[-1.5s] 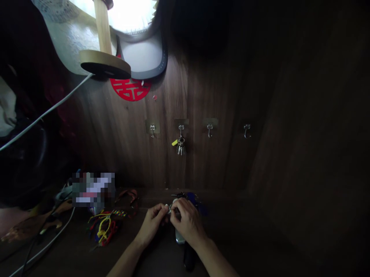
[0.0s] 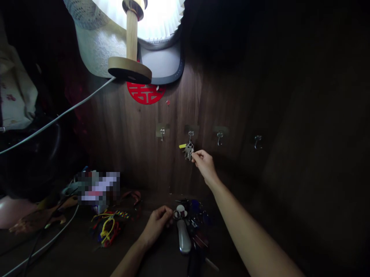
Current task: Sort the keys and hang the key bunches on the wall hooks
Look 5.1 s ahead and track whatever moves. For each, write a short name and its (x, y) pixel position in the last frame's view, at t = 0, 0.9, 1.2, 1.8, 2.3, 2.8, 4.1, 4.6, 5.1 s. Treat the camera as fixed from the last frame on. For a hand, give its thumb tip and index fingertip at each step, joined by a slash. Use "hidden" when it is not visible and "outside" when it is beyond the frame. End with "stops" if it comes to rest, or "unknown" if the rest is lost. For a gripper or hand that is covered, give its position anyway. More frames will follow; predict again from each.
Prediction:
blue fob on a ring: (195, 205) (195, 205) (195, 205) (195, 205) (180, 217) (179, 218) (224, 153) (219, 156) (218, 155)
left hand: (174, 210)/(171, 220) (177, 217)/(176, 223) (183, 231)/(186, 214) (174, 217)/(174, 219) (180, 224)/(182, 213) (177, 220)/(177, 221) (179, 215)/(178, 221) stops
right hand: (192, 154)/(193, 157) (209, 205)/(211, 211) (208, 207)/(204, 204) (206, 204)/(200, 206) (192, 212)/(184, 213) (183, 219)/(177, 215) (224, 145)/(226, 149) (221, 150)/(221, 153) (219, 174)/(218, 175)

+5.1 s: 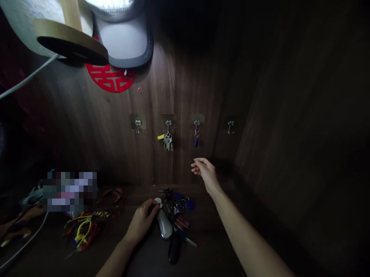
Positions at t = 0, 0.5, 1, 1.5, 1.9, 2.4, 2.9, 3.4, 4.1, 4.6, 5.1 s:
blue fob with metal clasp: hidden hidden hidden (176, 208) (176, 208) (173, 206) (169, 203) (166, 201) (169, 200) (170, 211) (173, 207)
red tag keychain with clip: (180, 224) (180, 224) (180, 224) (180, 224) (180, 224) (180, 224) (180, 218) (182, 213) stops
silver car fob with white charm: (164, 224) (164, 224) (162, 230) (154, 231) stops
blue fob and long key bunch: (186, 202) (186, 202) (183, 201) (194, 199) (202, 201) (196, 201) (204, 200) stops
left hand: (159, 206)/(159, 210) (159, 209)/(162, 211) (162, 213)/(163, 216) (153, 207)/(154, 210) (156, 210)/(160, 208) (171, 208)/(179, 208) (168, 204)/(171, 203) (162, 193)/(159, 191) (166, 193)/(161, 192) (172, 197)/(174, 199) (173, 197)/(173, 205)
right hand: (195, 160)/(195, 161) (189, 187)/(189, 188) (187, 200)/(181, 199) (202, 198)/(192, 195) (208, 192)/(200, 191) (200, 202)/(192, 199) (184, 208)/(179, 209) (189, 204)/(192, 208) (174, 203)/(168, 199) (178, 194)/(180, 199) (177, 193)/(174, 196)

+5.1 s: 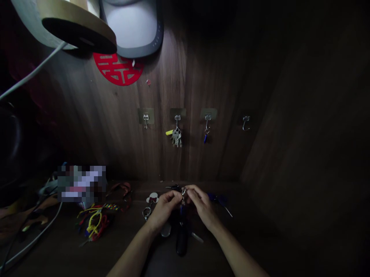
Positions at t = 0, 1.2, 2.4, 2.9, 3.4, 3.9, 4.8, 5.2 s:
blue fob with metal clasp: (183, 205) (210, 146) (203, 144) stops
left hand: (183, 196)/(183, 203) (180, 201)/(183, 206) (179, 202)/(182, 206) (176, 199)/(180, 201) (171, 199)/(175, 200) (169, 198)/(173, 198) (188, 204)/(192, 205) (187, 199)/(187, 205)
right hand: (187, 191)/(184, 194) (209, 131)/(210, 137) (207, 161)/(206, 162) (198, 187)/(197, 187) (196, 200)/(193, 201) (200, 203)/(197, 206) (193, 189)/(193, 191) (191, 189)/(191, 190)

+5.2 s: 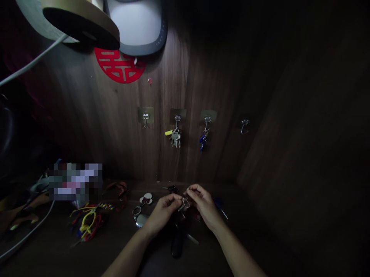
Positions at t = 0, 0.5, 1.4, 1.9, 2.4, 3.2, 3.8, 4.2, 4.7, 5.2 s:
red tag keychain with clip: (183, 207) (177, 213) (188, 204) (187, 218) (186, 200) (205, 160) (202, 161) stops
red tag keychain with ring: (197, 216) (197, 216) (197, 216) (197, 216) (197, 216) (197, 216) (197, 216) (197, 216) (197, 216) (189, 212)
left hand: (184, 200)/(184, 206) (178, 194)/(179, 196) (181, 197)/(185, 195) (182, 197)/(191, 198) (175, 192)/(178, 193) (178, 195)/(180, 198) (178, 196)/(180, 199) (177, 196)/(178, 197) (165, 191)/(166, 187) (165, 192)/(167, 188)
right hand: (189, 191)/(188, 191) (185, 199)/(176, 194) (192, 188)/(191, 188) (199, 184)/(198, 183) (204, 176)/(202, 176) (206, 134)/(206, 136) (208, 150)/(210, 150) (206, 167)/(206, 165) (187, 192)/(184, 190) (184, 203)/(179, 202)

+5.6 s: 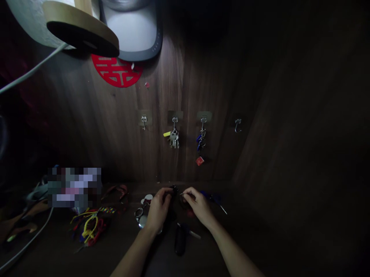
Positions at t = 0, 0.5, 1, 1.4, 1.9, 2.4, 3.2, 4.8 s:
red tag keychain with ring: (185, 206) (181, 206) (180, 203) (181, 204) (179, 207) (182, 208) (181, 209) (202, 151)
left hand: (170, 195)/(173, 192) (176, 198)/(179, 192) (180, 197)/(181, 199) (181, 197)/(181, 203) (177, 192)/(181, 202) (179, 193)/(183, 198) (182, 197)/(182, 199) unknown
right hand: (184, 194)/(183, 197) (184, 191)/(183, 192) (183, 192)/(182, 192) (184, 191)/(182, 189) (185, 197)/(178, 196) (187, 191)/(185, 192) (185, 192)/(183, 191) (207, 132)/(208, 135)

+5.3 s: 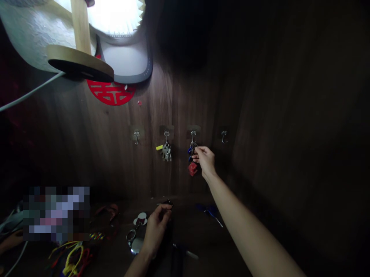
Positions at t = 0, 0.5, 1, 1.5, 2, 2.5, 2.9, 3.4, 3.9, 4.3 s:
black-headed key bunch: (167, 205) (167, 205) (167, 205) (167, 205) (167, 209) (172, 210) stops
left hand: (173, 211)/(171, 209) (172, 212)/(171, 209) (171, 213)/(170, 209) (156, 206)/(154, 200) (162, 218)/(166, 208) (167, 226)/(177, 220) (171, 228)/(178, 216) (175, 231)/(181, 225) (180, 231)/(187, 232) (181, 226)/(183, 218)
right hand: (195, 146)/(197, 149) (196, 163)/(194, 161) (202, 191)/(199, 190) (202, 208)/(198, 207) (199, 211)/(194, 212) (196, 211)/(190, 213) (195, 213)/(189, 214) (213, 209)/(206, 203) (202, 213)/(200, 215) (185, 215)/(184, 217)

